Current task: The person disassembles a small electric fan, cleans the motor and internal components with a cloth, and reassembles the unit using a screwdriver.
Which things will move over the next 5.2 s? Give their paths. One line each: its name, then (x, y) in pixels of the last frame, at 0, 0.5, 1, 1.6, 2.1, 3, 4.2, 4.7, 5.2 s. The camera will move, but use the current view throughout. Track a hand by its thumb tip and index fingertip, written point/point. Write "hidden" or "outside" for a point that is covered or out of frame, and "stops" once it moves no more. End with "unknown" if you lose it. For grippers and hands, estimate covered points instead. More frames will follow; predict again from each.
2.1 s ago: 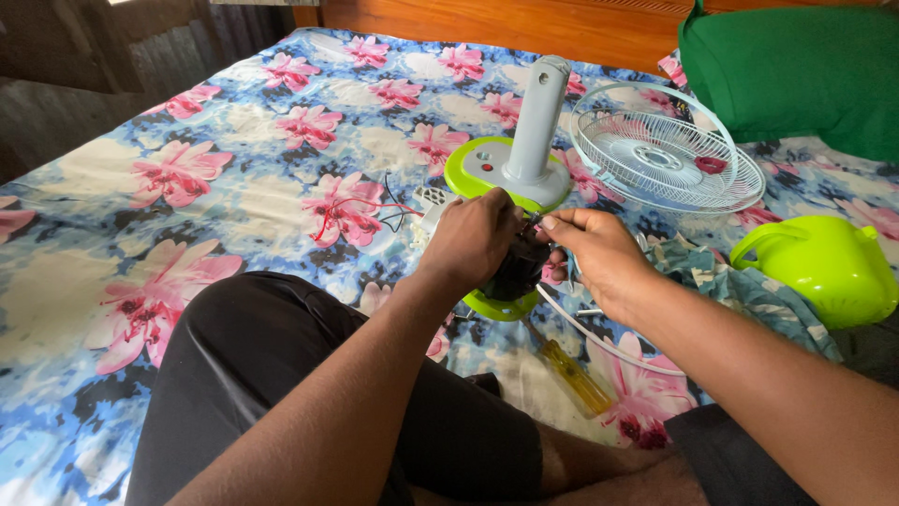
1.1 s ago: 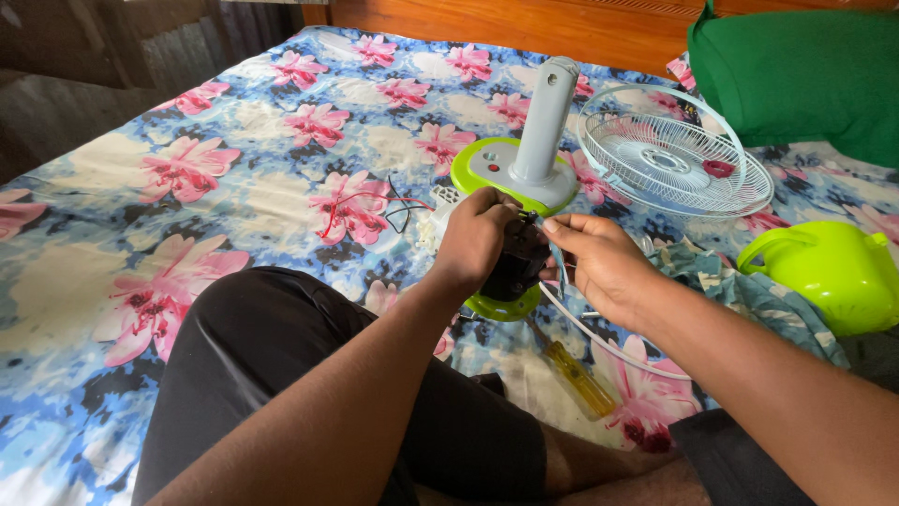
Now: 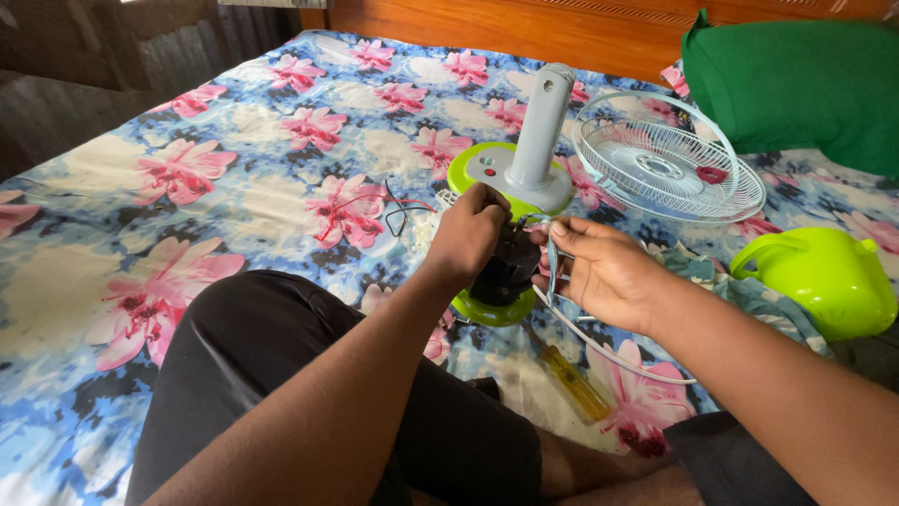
small blue cloth strip: (549, 242) (553, 242) (556, 244) (549, 239) (561, 247) (533, 230) (561, 239) (555, 234) (557, 233)
left hand: (499, 210)/(503, 211) (502, 211)/(508, 197) (508, 220)/(515, 213) (518, 211)/(507, 217) (527, 226)/(519, 225) (519, 206)/(508, 212) (518, 209)/(519, 216) (511, 201)/(510, 212) (508, 200)/(513, 211)
right hand: (559, 227)/(543, 224) (553, 227)/(543, 235) (554, 229)/(546, 237) (552, 235)/(543, 247) (561, 228)/(557, 246) (540, 228)/(539, 243) (561, 214)/(555, 229) (554, 215)/(547, 229) (559, 217)/(547, 228)

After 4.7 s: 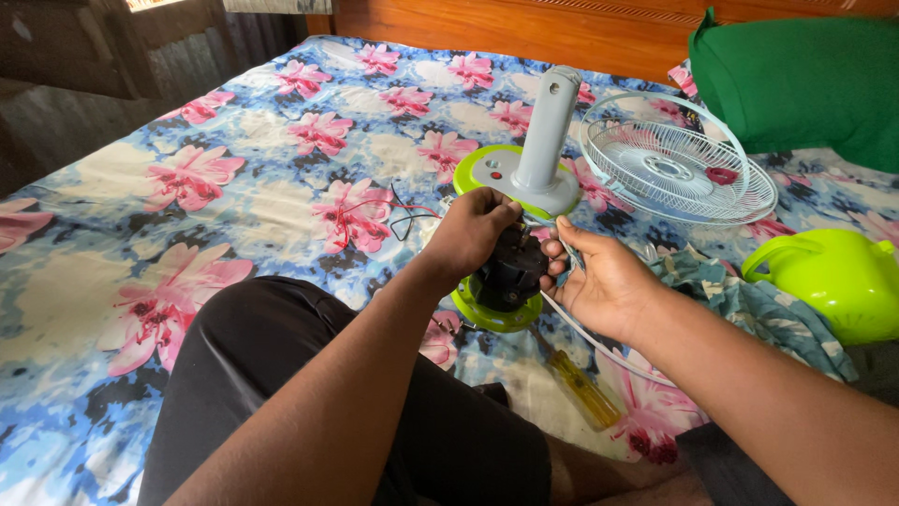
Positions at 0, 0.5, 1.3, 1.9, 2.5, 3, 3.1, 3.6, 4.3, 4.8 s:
small blue cloth strip: (563, 239) (566, 238) (573, 250) (569, 258) (569, 237) (572, 251) (568, 252) (559, 251) (554, 254) (528, 240)
left hand: (519, 206)/(518, 217) (516, 204)/(521, 216) (519, 216)/(524, 222) (521, 228)/(516, 231) (520, 201)/(525, 214) (512, 200)/(522, 207) (508, 204)/(516, 212) (495, 206)/(509, 214) (501, 208)/(515, 221) (511, 210)/(515, 227)
right hand: (562, 219)/(556, 233) (567, 221)/(555, 233) (564, 224)/(564, 238) (553, 234)/(558, 247) (568, 217)/(557, 232) (566, 220)/(563, 236) (561, 224)/(563, 239) (554, 227)/(548, 239) (549, 234)/(545, 236) (532, 249)/(528, 248)

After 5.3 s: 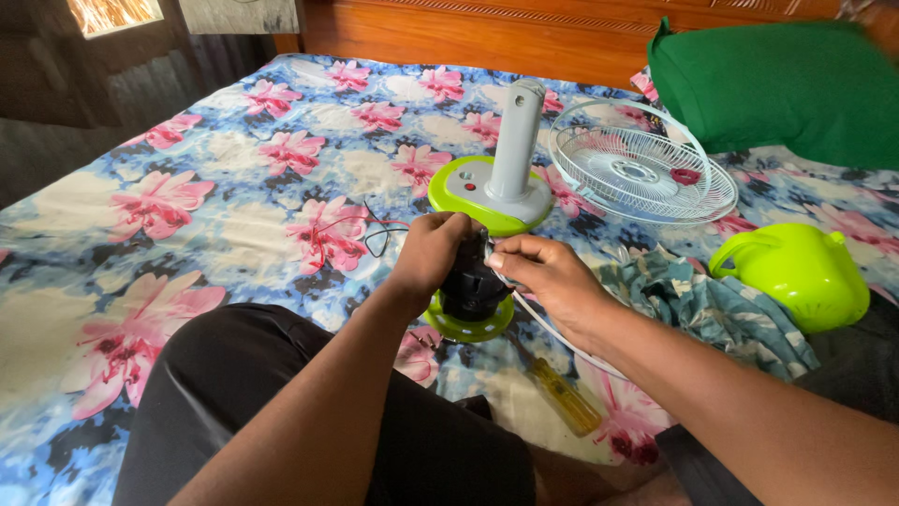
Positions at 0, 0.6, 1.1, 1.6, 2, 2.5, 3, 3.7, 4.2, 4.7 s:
black fan motor with green plate: (471, 284) (474, 283) (474, 276) (471, 279) (473, 279) (473, 277) (470, 279) (484, 291) (477, 280) (489, 285)
small blue cloth strip: (492, 253) (510, 263) (535, 255) (605, 191) (592, 131) (645, 102) hidden hidden hidden hidden
left hand: (467, 222)/(480, 236) (463, 220)/(481, 227) (453, 202)/(465, 205) (449, 198)/(456, 209) (449, 199)/(459, 210) (447, 201)/(459, 211) (451, 203)/(459, 214) (457, 208)/(468, 220) (446, 199)/(459, 210) (467, 201)/(479, 216)
right hand: (497, 260)/(490, 257) (511, 252)/(504, 249) (535, 227)/(527, 240) (610, 165)/(605, 179) (602, 103)/(593, 120) (649, 71)/(648, 89) (607, 219)/(610, 220) (491, 90)/(485, 100) (552, 300)/(542, 284) (500, 329)/(494, 270)

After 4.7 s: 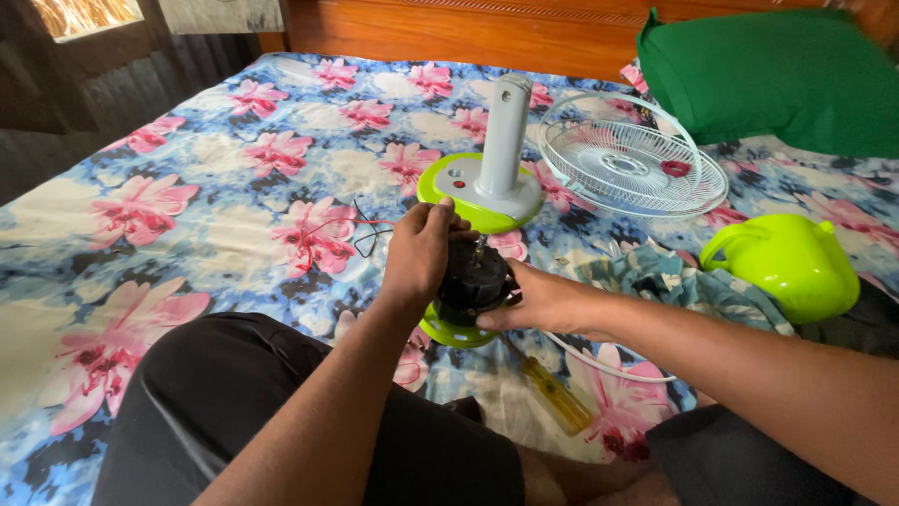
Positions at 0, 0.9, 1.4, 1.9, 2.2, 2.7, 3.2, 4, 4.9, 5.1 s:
black fan motor with green plate: (469, 285) (479, 272) (487, 257) (466, 221) (387, 191) (299, 180) (379, 152) (428, 233) (428, 251) (430, 265)
white plastic gearbox: hidden hidden hidden hidden (397, 265) (397, 265) (442, 245) (515, 215) (494, 225) (493, 241)
left hand: (444, 201)/(457, 216) (415, 214)/(413, 219) (432, 221)/(419, 237) (423, 203)/(439, 220) (336, 188)/(360, 185) (244, 191)/(272, 187) (322, 150)/(343, 152) (382, 204)/(378, 216) (393, 218)/(380, 226) (398, 228)/(382, 241)
right hand: (481, 329)/(475, 270) (473, 293)/(475, 277) (500, 256)/(490, 273) (532, 202)/(492, 228) (544, 235)/(532, 240) (485, 276)/(484, 281) (449, 249)/(469, 235) (542, 216)/(533, 184) (515, 235)/(514, 201) (509, 249)/(508, 216)

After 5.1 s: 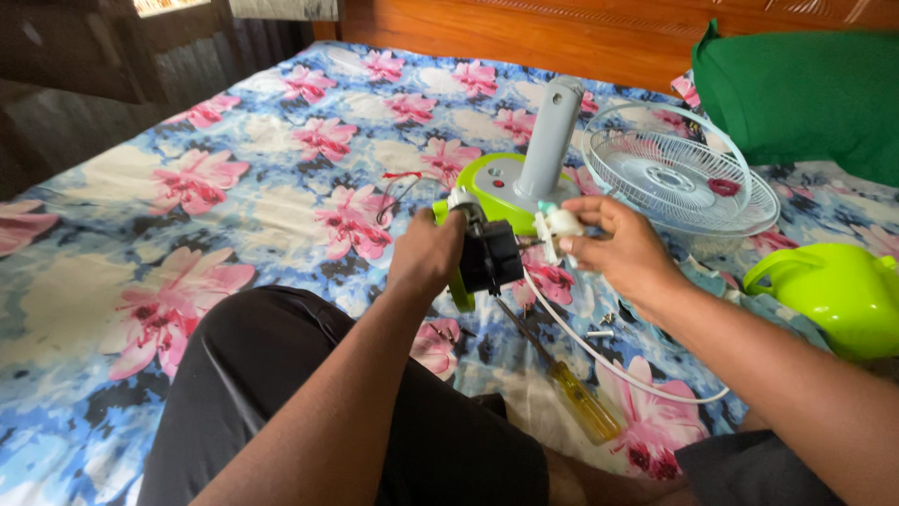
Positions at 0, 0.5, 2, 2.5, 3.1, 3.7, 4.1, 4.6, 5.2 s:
black fan motor with green plate: (480, 254) (486, 270) (503, 237) (505, 236) (508, 253) (523, 202) (486, 273) (467, 264) (470, 239)
white plastic gearbox: (558, 232) (550, 252) (541, 192) (549, 202) (525, 244) (540, 241) (505, 254) (481, 255) (487, 263)
left hand: (455, 214)/(435, 226) (462, 232)/(442, 247) (463, 215)/(488, 216) (463, 210)/(485, 217) (496, 188)/(496, 202) (543, 239)/(484, 152) (513, 227)/(475, 226) (499, 232)/(448, 212) (503, 276)/(443, 191)
right hand: (563, 245)/(565, 212) (556, 265)/(555, 233) (609, 166)/(592, 165) (592, 181)/(537, 197) (556, 234)/(531, 230) (569, 246)/(554, 201) (540, 239)/(515, 250) (508, 245)/(496, 250) (495, 285)/(491, 245)

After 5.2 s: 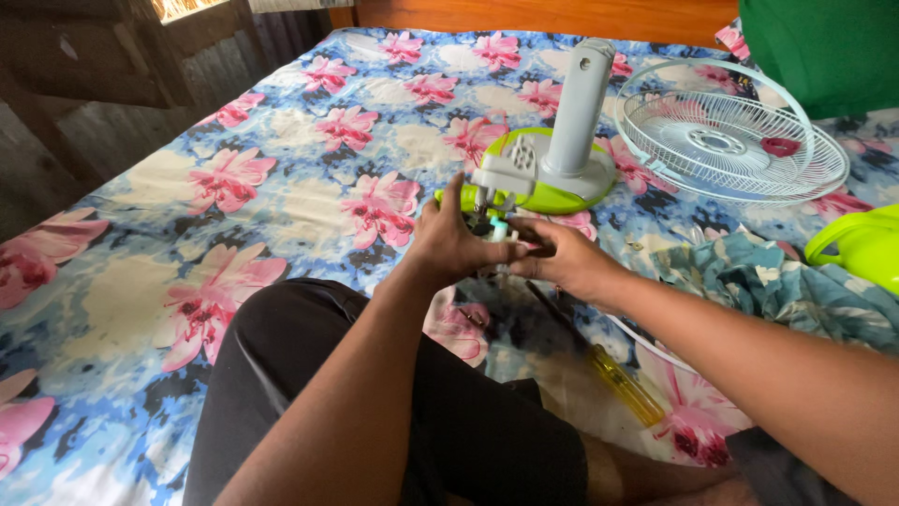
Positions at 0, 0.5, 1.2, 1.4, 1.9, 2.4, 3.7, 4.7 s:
white plastic gearbox: (500, 245) (501, 227) (507, 219) (517, 225) (531, 243) hidden hidden hidden
small metal screw: hidden hidden hidden (567, 215) (526, 237) (521, 238) (517, 231) (517, 230)
left hand: (519, 257)/(454, 173) (516, 223)/(450, 199) (528, 218)/(457, 197) (544, 232)/(465, 200) (556, 257)/(489, 203) (556, 258)/(489, 205) (546, 253)/(487, 198) (545, 249)/(485, 200)
right hand: (512, 266)/(507, 225) (515, 249)/(514, 263) (546, 263)/(541, 266) (574, 214)/(571, 208) (535, 238)/(531, 230) (536, 240)/(531, 235) (525, 229)/(528, 223) (525, 226)/(534, 221)

